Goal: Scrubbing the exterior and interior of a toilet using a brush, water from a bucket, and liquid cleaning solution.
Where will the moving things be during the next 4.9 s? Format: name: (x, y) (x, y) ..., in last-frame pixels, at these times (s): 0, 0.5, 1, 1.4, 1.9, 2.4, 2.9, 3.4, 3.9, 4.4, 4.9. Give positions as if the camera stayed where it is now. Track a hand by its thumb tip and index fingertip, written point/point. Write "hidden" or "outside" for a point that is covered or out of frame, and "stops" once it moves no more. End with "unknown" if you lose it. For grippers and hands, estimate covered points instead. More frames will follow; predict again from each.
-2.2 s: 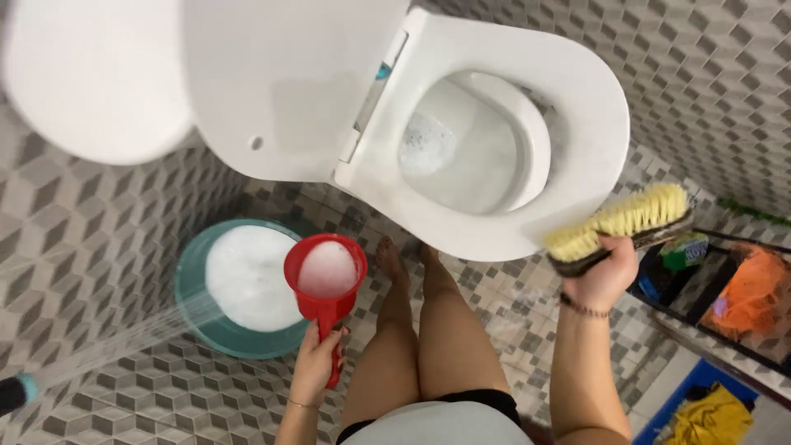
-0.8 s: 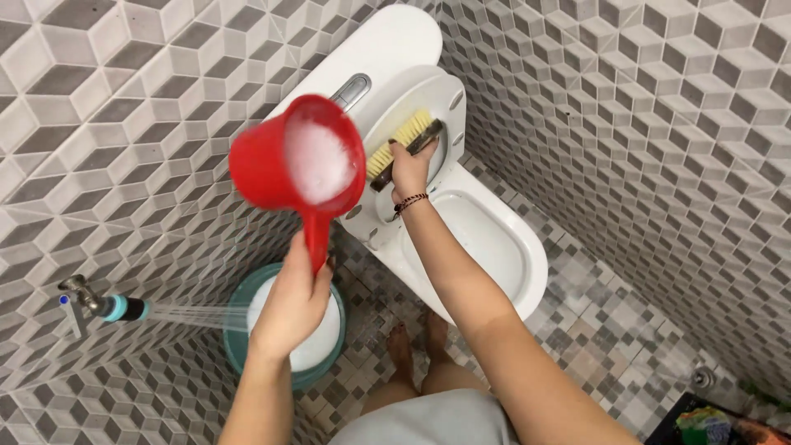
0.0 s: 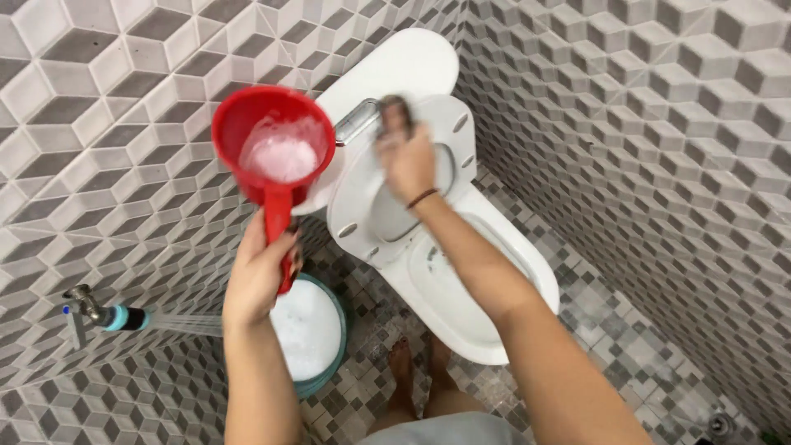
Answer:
red plastic water dipper: (274, 155) (232, 270) (276, 298) (310, 305) (319, 319) (319, 334) (332, 332) (347, 327) (351, 334) (336, 362) (355, 340)
scrub brush with yellow bristles: (395, 130) (446, 107) (452, 109) (454, 115) (436, 122) (464, 130) (473, 170) (470, 162) (463, 183) (476, 179) (469, 163)
left hand: (293, 238)/(289, 210) (248, 339)/(247, 326) (285, 362)/(283, 344) (313, 360)/(317, 350) (323, 357)/(327, 353) (322, 370)/(324, 370) (333, 372)/(332, 373) (351, 360)/(347, 367) (353, 367)/(351, 378) (335, 396)/(333, 403) (354, 379)/(353, 380)
right hand: (397, 124)/(395, 112) (439, 99)/(454, 75) (447, 90)/(468, 71) (450, 93)/(471, 74) (432, 103)/(451, 81) (472, 100)/(497, 89) (480, 147)/(501, 139) (466, 171)/(486, 149) (465, 187)/(478, 173) (490, 168)/(504, 160) (480, 154)/(495, 143)

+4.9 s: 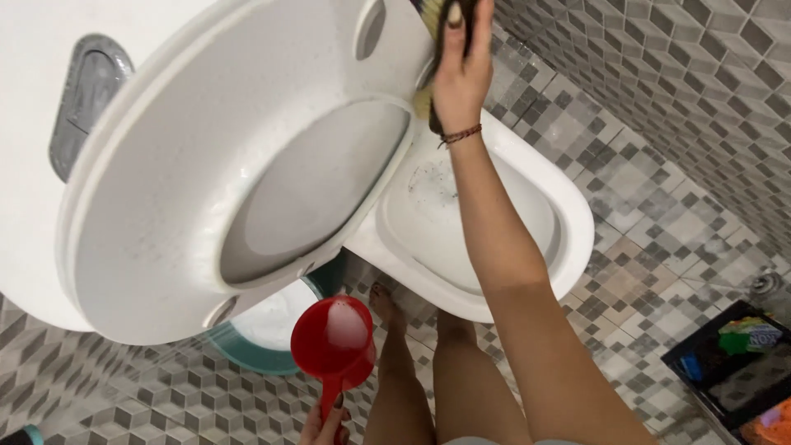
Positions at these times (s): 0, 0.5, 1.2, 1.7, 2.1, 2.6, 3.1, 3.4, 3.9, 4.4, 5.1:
red plastic water dipper: (332, 347) (331, 333) (331, 342) (288, 372) (287, 370) (260, 392) (262, 390) (261, 390) (267, 389) (267, 385) (263, 381)
scrub brush with yellow bristles: (440, 56) (429, 68) (397, 194) (407, 166) (305, 271) (288, 282) (268, 266) (300, 277) (279, 283) (384, 296) (367, 247)
left hand: (340, 403)/(341, 397) (339, 393)/(342, 390) (332, 400)/(333, 394) (293, 422)/(295, 420) (285, 422)/(288, 420) (265, 438)/(269, 437) (264, 438)/(268, 440) (266, 439)/(270, 439) (269, 438)/(271, 442) (270, 435)/(272, 437) (269, 430)/(270, 432)
right hand: (458, 32)/outside (438, 73)/(462, 29) (398, 185)/(429, 162) (403, 171)/(429, 148) (300, 280)/(327, 242) (287, 280)/(314, 252) (254, 285)/(265, 262) (280, 284)/(288, 268) (266, 300)/(297, 272) (378, 296)/(401, 267) (372, 242)/(394, 225)

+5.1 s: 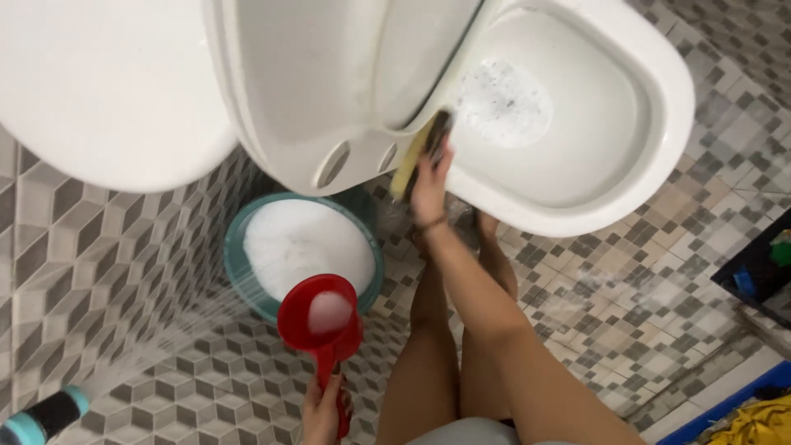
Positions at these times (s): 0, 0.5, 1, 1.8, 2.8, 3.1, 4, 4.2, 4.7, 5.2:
red plastic water dipper: (320, 323) (351, 301) (415, 252) (600, 9) (466, 177) (445, 194) (419, 240) (413, 237) (378, 252) (313, 283)
scrub brush with yellow bristles: (421, 156) (498, 55) (476, 93) hidden (573, 1) (623, 174) (635, 192) (687, 106) (447, 161) (424, 163)
left hand: (336, 372)/(336, 374) (361, 363)/(360, 358) (436, 320)/(429, 301) (591, 165)/(594, 102) (518, 267)/(493, 231) (492, 282)/(468, 250) (458, 319)/(448, 295) (450, 317)/(447, 303) (416, 333)/(403, 301) (351, 314)/(336, 305)
right hand: (430, 145)/(449, 128) (499, 53)/(520, 38) (474, 92)/(486, 68) (525, 59)/(539, 44) (558, 35)/outside (621, 183)/(627, 166) (635, 185)/(638, 207) (656, 140)/(679, 112) (439, 187)/(446, 162) (418, 186)/(426, 165)

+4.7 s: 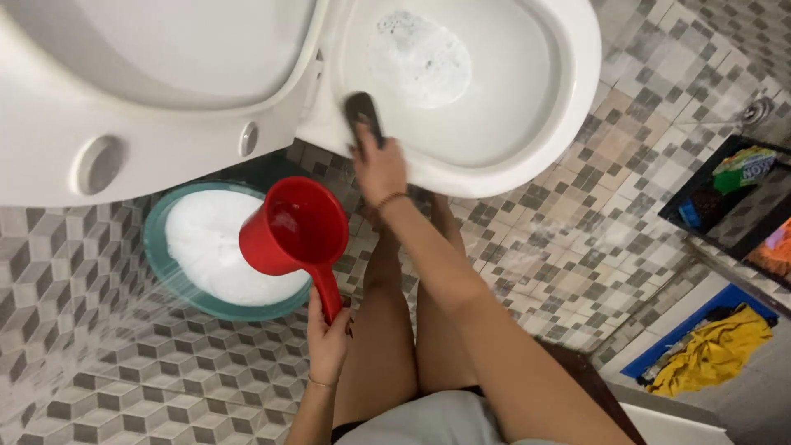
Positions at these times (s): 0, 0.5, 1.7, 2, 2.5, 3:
red plastic water dipper: (297, 232) (245, 271) (260, 237) (229, 217) (259, 236) (321, 227)
scrub brush with yellow bristles: (365, 126) (339, 131) (336, 135) (393, 156) (343, 125) (514, 148)
left hand: (345, 311)/(330, 279) (289, 297)/(275, 291) (307, 311)/(294, 285) (305, 287)/(279, 262) (290, 288)/(276, 273) (339, 304)/(335, 284)
right hand: (360, 156)/(364, 128) (337, 157)/(342, 134) (327, 158)/(339, 130) (369, 174)/(392, 152) (327, 147)/(346, 120) (503, 157)/(517, 163)

